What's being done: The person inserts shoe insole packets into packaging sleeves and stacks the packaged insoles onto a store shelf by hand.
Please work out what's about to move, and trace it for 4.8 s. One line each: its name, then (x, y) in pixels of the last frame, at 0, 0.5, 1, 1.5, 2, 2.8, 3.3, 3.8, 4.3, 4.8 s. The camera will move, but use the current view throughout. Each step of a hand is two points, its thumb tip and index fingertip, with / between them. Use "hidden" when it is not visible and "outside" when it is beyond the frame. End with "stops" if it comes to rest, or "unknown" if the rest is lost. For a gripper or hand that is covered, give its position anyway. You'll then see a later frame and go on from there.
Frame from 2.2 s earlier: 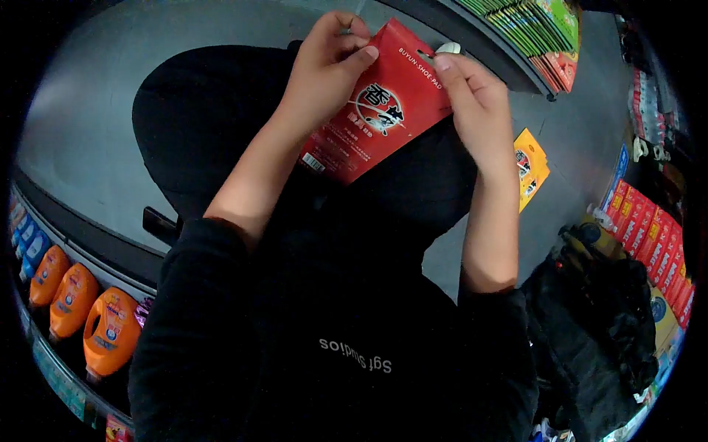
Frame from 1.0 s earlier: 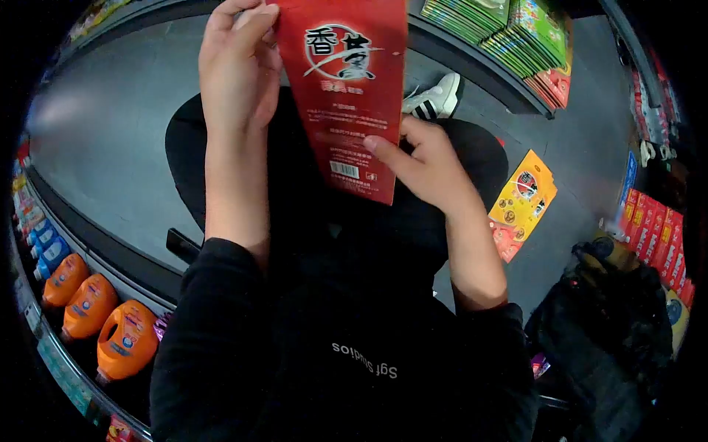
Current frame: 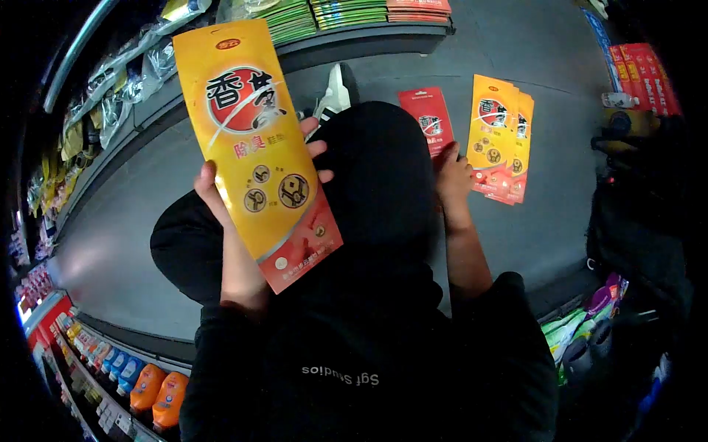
yellow and red insole packet: (260, 155) (282, 142) (226, 144) hidden hidden hidden hidden hidden hidden hidden
yellow and red insole packet: (431, 133) (481, 130) (250, 145) (202, 203) (179, 202) (163, 202) (174, 193) (164, 205) (179, 189) (438, 38)
left hand: (195, 161)/(275, 109) (216, 148)/(305, 100) (226, 178)/(277, 111) (165, 200)/(222, 130) (160, 195)/(202, 135) unknown
right hand: (437, 163)/(461, 146) (485, 134)/(489, 126) (260, 194)/(265, 127) (247, 211)/(236, 169) (278, 279)/(266, 226) (263, 264)/(259, 166) (265, 258)/(254, 166) (263, 254)/(263, 172) (284, 241)/(273, 206) (457, 142)/(440, 116)

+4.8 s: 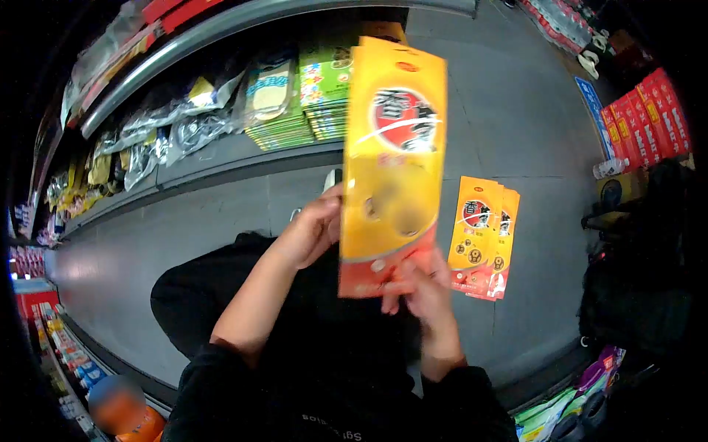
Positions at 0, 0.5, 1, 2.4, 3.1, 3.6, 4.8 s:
yellow and red insole packet: (393, 171) (413, 93) (408, 81) (391, 78) stops
left hand: (332, 199)/(364, 189) (392, 165)/(393, 184) (397, 139)/(400, 158) (360, 134)/(370, 133) (294, 29)/(299, 31) (303, 28)/(308, 32) (297, 45)/(298, 37)
right hand: (410, 259)/(403, 233) (437, 139)/(429, 137) (450, 136)/(446, 150) (455, 110)/(448, 120) (375, 16)/(367, 14) (361, 18)/(356, 17) (348, 15)/(343, 14)

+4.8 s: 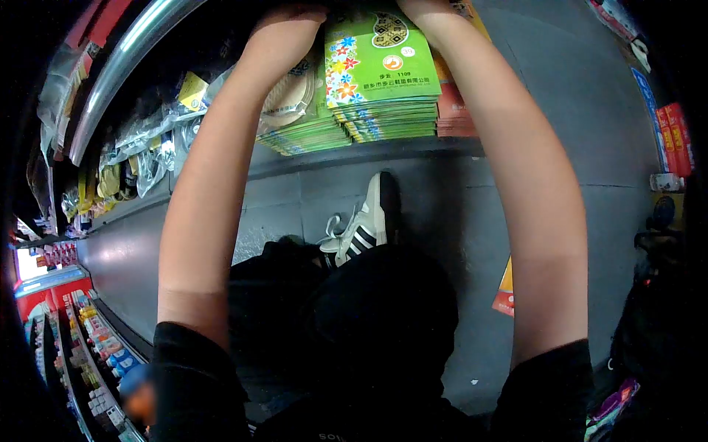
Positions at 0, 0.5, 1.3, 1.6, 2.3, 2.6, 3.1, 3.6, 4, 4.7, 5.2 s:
bunch of yellow and red insole packets: (507, 282) (507, 282) (541, 264) (541, 261) (293, 367) (204, 357) (175, 352) (202, 353) (198, 332) (184, 309) (456, 297)
left hand: (315, 13)/(317, 2) (292, 23)/(303, 15) (545, 297)/(548, 284) (529, 273)/(527, 253) (338, 391)/(379, 248) (217, 388)/(260, 286) (194, 358)/(235, 296) (213, 364)/(251, 289) (202, 340)/(238, 269) (178, 321)/(187, 275) (390, 384)/(396, 369)
right hand: outside (501, 4)/outside (522, 279)/(549, 283) (528, 279)/(540, 281) (395, 394)/(410, 370) (299, 401)/(304, 343) (257, 396)/(244, 325) (267, 382)/(262, 317) (265, 377)/(262, 320) (284, 369)/(268, 355) (465, 367)/(464, 349)

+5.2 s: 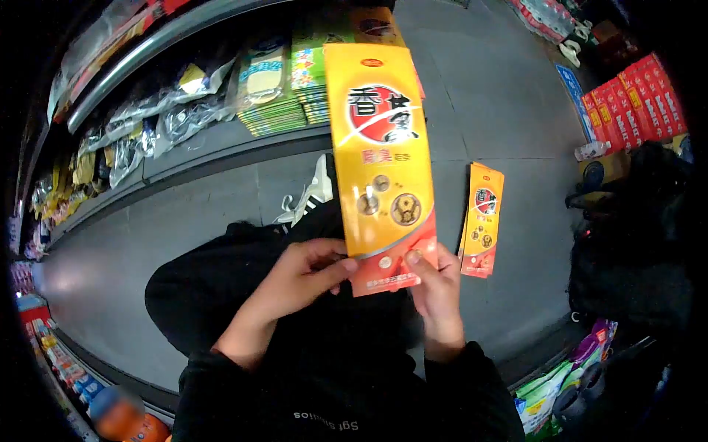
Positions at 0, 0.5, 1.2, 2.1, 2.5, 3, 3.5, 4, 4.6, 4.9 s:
bunch of yellow and red insole packets: (383, 166) (419, 79) (394, 58) (387, 52) (380, 50) stops
bunch of yellow and red insole packets: (482, 219) (482, 219) (482, 219) (482, 219) (482, 219) (482, 219) (481, 218) (481, 218) (452, 188) (400, 181)
left hand: (352, 264)/(355, 260) (396, 146)/(396, 159) (377, 104)/(384, 114) (371, 94)/(380, 108) (373, 100)/(382, 111) (402, 149)/(408, 148) (436, 182)/(437, 182) (425, 175)/(429, 175) (446, 192)/(443, 177) (394, 188)/(392, 168)
right hand: (412, 251)/(407, 239) (440, 131)/(431, 128) (440, 105)/(437, 118) (426, 94)/(421, 106) (432, 100)/(427, 113) (461, 211)/(473, 211) (464, 230)/(501, 220) (465, 230)/(502, 220) (439, 226)/(485, 183) (396, 236)/(444, 173)

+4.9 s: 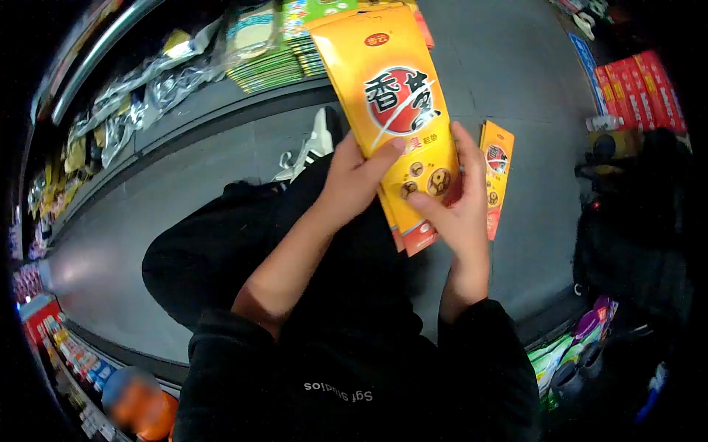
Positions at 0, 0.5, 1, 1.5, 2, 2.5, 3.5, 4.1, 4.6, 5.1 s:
bunch of yellow and red insole packets: (407, 135) (251, 185) (179, 221) (191, 222) (198, 223) (194, 232) (176, 228) (174, 233) (159, 225) (160, 211)
left hand: (402, 142)/(400, 120) (252, 170)/(243, 149) (177, 219)/(213, 174) (180, 227)/(222, 172) (172, 220)/(218, 176) (183, 229)/(211, 178) (139, 216)/(173, 186) (141, 229)/(173, 187) (146, 219)/(164, 189) (157, 198)/(147, 184)
right hand: (405, 195)/(457, 128) (296, 212)/(294, 181) (223, 279)/(202, 235) (231, 280)/(227, 203) (243, 255)/(246, 200) (233, 288)/(229, 227) (252, 265)/(252, 203) (248, 268)/(235, 216) (250, 261)/(229, 226) (259, 254)/(248, 236)

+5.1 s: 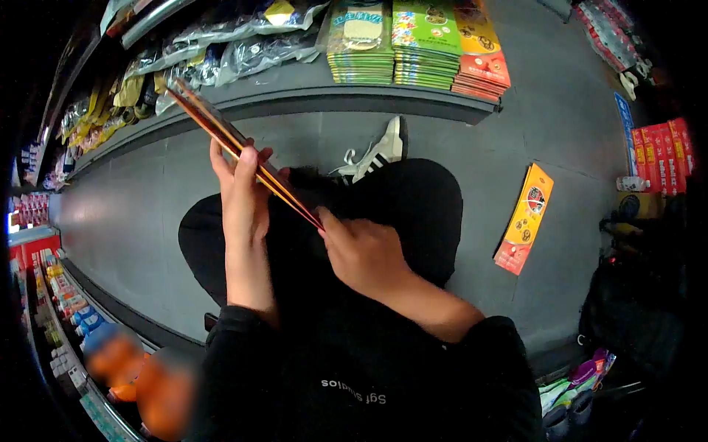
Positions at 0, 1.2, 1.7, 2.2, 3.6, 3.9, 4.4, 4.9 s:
bunch of yellow and red insole packets: (249, 158) (510, 69) (498, 52) (500, 43) (493, 28) stops
left hand: (245, 146)/(223, 134) (480, 139)/(473, 132) (475, 116)/(471, 125) (470, 94)/(471, 103) (433, 50)/(436, 57) (396, 9)/outside (414, 29)/(396, 11) (413, 32)/(400, 15)
right hand: (329, 232)/(325, 211) (520, 121)/(513, 117) (510, 101)/(501, 102) (518, 101)/(510, 106) (532, 80)/(528, 87) (499, 32)/(495, 26) (440, 5)/(443, 12) (441, 5)/(444, 10)

